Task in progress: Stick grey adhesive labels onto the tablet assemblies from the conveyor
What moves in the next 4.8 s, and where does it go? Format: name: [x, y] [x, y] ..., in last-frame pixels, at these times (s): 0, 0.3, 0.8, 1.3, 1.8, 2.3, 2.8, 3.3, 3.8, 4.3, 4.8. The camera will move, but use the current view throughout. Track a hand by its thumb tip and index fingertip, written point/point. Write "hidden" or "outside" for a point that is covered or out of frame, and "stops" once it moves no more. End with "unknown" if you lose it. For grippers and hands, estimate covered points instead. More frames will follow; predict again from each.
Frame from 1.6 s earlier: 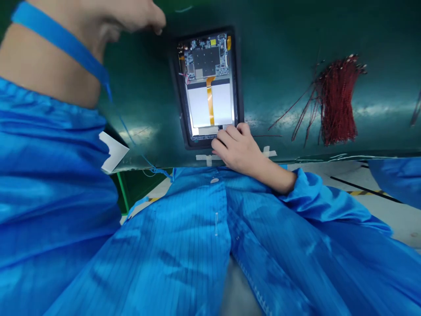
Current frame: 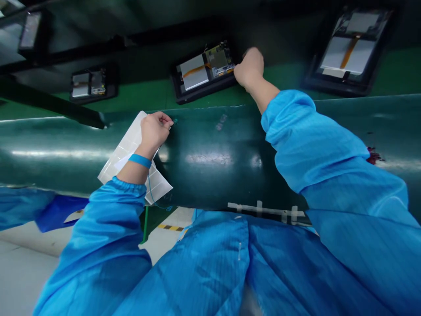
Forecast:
open tablet assembly on black tray: [205, 70] [217, 65] [250, 161] stops
folded sheet of grey labels: [153, 180] [153, 180] [153, 180] [153, 180] [153, 180] [159, 183] [181, 199] [177, 202] [177, 205] [157, 170] [178, 186]
grey adhesive label: hidden hidden hidden hidden hidden hidden hidden hidden hidden [189, 185] [246, 193]
left hand: [171, 123]/[170, 124] [167, 122]/[170, 124] [167, 122]/[170, 121] [225, 180]/[223, 177] [156, 172]/[138, 161] [137, 187]/[130, 177] [147, 199]/[153, 191] [148, 199]/[158, 192] [153, 189]/[164, 193] [135, 159]/[139, 164] [227, 205]/[231, 197]
right hand: [238, 66]/[244, 61] [255, 49]/[261, 40] [273, 118]/[262, 113] [278, 151]/[268, 139] [304, 198]/[298, 197] [166, 200]/[141, 188] [153, 211]/[174, 188] [186, 187]/[182, 185] [191, 188]/[190, 191] [193, 189]/[200, 188] [253, 193]/[255, 197]

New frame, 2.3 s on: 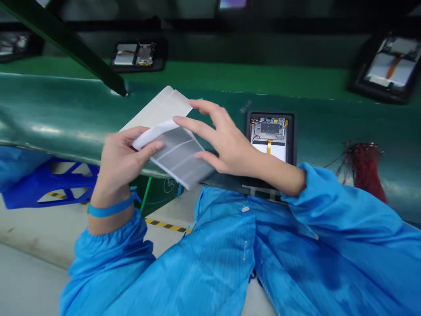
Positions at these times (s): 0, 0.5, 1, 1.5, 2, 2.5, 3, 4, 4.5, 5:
folded sheet of grey labels: [176, 154] [200, 169] [198, 168] [201, 168] [173, 144] stops
grey adhesive label: hidden hidden hidden hidden [223, 143] [262, 173] stops
thin red wire: hidden hidden hidden hidden hidden hidden hidden hidden [330, 130] [284, 157]
left hand: [165, 143]/[158, 135] [178, 151]/[179, 151] [181, 151]/[184, 152] [184, 144]/[188, 156] [159, 124]/[159, 133] [243, 182]/[249, 173] [251, 184]/[262, 176] [270, 184]/[282, 179] [283, 156]/[286, 153] [288, 162]/[278, 165]
right hand: [200, 152]/[183, 132] [197, 149]/[207, 144] [220, 144]/[213, 145] [223, 147]/[218, 153] [234, 138]/[238, 143] [270, 173]/[271, 177] [270, 173]/[271, 177] [358, 144]/[358, 147] [327, 125]/[326, 130] [286, 159]/[283, 162]

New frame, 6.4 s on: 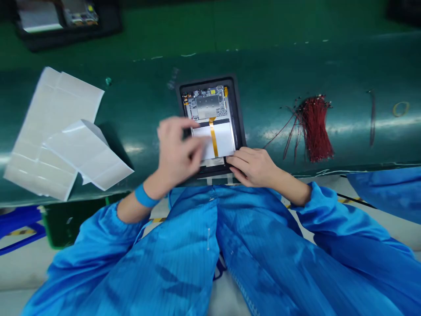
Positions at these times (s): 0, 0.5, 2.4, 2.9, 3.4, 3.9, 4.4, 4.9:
open tablet assembly on black tray: [210, 126] [210, 126] [210, 126] outside outside stops
open tablet assembly on black foam mat: [62, 16] [62, 16] outside [178, 125] [201, 124] [204, 126] stops
left hand: [201, 140]/[203, 136] [182, 94]/[183, 94] [35, 6]/[46, 15] [188, 171]/[182, 166] [173, 154]/[173, 155] [174, 139]/[171, 126] [184, 137]/[179, 124] [242, 142]/[231, 149]
right hand: [232, 168]/[229, 165] [234, 167]/[232, 167] outside [247, 38]/[241, 30] [235, 123]/[231, 126] [243, 159]/[238, 159] [284, 103]/[283, 106] [239, 142]/[236, 142]

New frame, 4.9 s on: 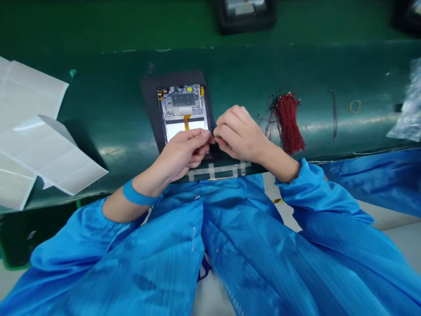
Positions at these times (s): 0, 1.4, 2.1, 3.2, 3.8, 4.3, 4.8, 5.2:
folded sheet of grey labels: [53, 156] [53, 156] [44, 159] [64, 185] [63, 183] [69, 179] [26, 149] [26, 149]
grey adhesive label: hidden hidden hidden hidden hidden outside [194, 162] [185, 161]
thin red wire: [212, 138] [200, 158] hidden hidden hidden hidden hidden hidden
left hand: [216, 135]/[208, 144] [194, 173]/[201, 165] [77, 158]/[32, 147] outside outside/[8, 179] [56, 156]/outside [124, 172]/[112, 155] [176, 178]/[182, 167]
right hand: [215, 136]/[214, 137] [208, 163]/[206, 164] [218, 134]/[218, 137] [1, 164]/outside [16, 165]/outside [3, 144]/[11, 151] [193, 157]/[201, 161] [190, 158]/[194, 162]

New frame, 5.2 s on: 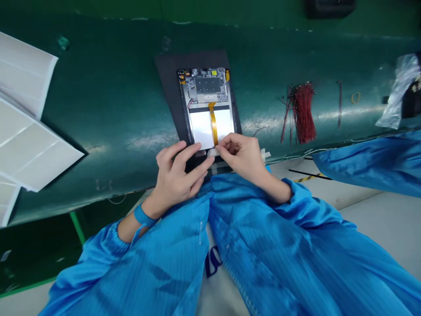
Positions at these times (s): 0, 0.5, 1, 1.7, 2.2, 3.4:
left hand: [200, 170]/[211, 158] [205, 167]/[212, 152] [205, 165]/[212, 151] [196, 173]/[207, 158] [178, 70]/[171, 75] [136, 63]/[137, 65]
right hand: [218, 148]/[221, 153] [218, 149]/[220, 154] [218, 150]/[219, 154] [230, 161]/[221, 154] [229, 159]/[219, 157] [222, 162]/[216, 162]

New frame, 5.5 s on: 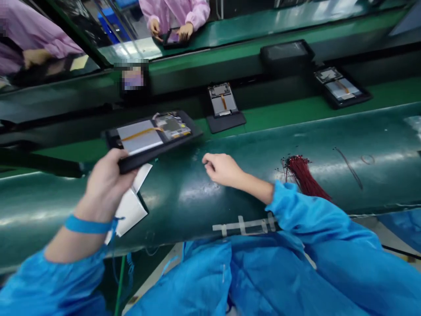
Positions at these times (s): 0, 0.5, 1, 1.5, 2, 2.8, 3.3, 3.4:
thin red wire: hidden hidden hidden [286, 174] [256, 181] [234, 217] [239, 218] [240, 218]
right hand: [208, 164]/[204, 165] [248, 183]/[240, 176] [254, 190]/[249, 189] [282, 178]/[278, 178] [259, 180]/[257, 183] [245, 215]/[247, 220] [249, 221]/[251, 224] [249, 221]/[250, 224]

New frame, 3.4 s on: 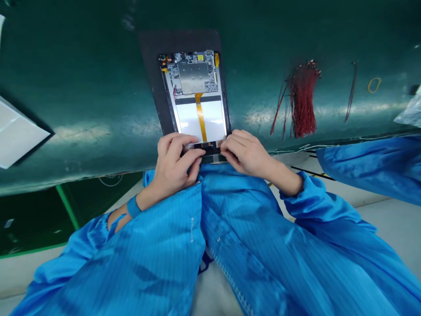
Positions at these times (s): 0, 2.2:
folded sheet of grey labels: [20, 133] [19, 110]
left hand: [198, 158]/[203, 154] outside
right hand: [222, 151]/[222, 155] [172, 119]/[158, 118]

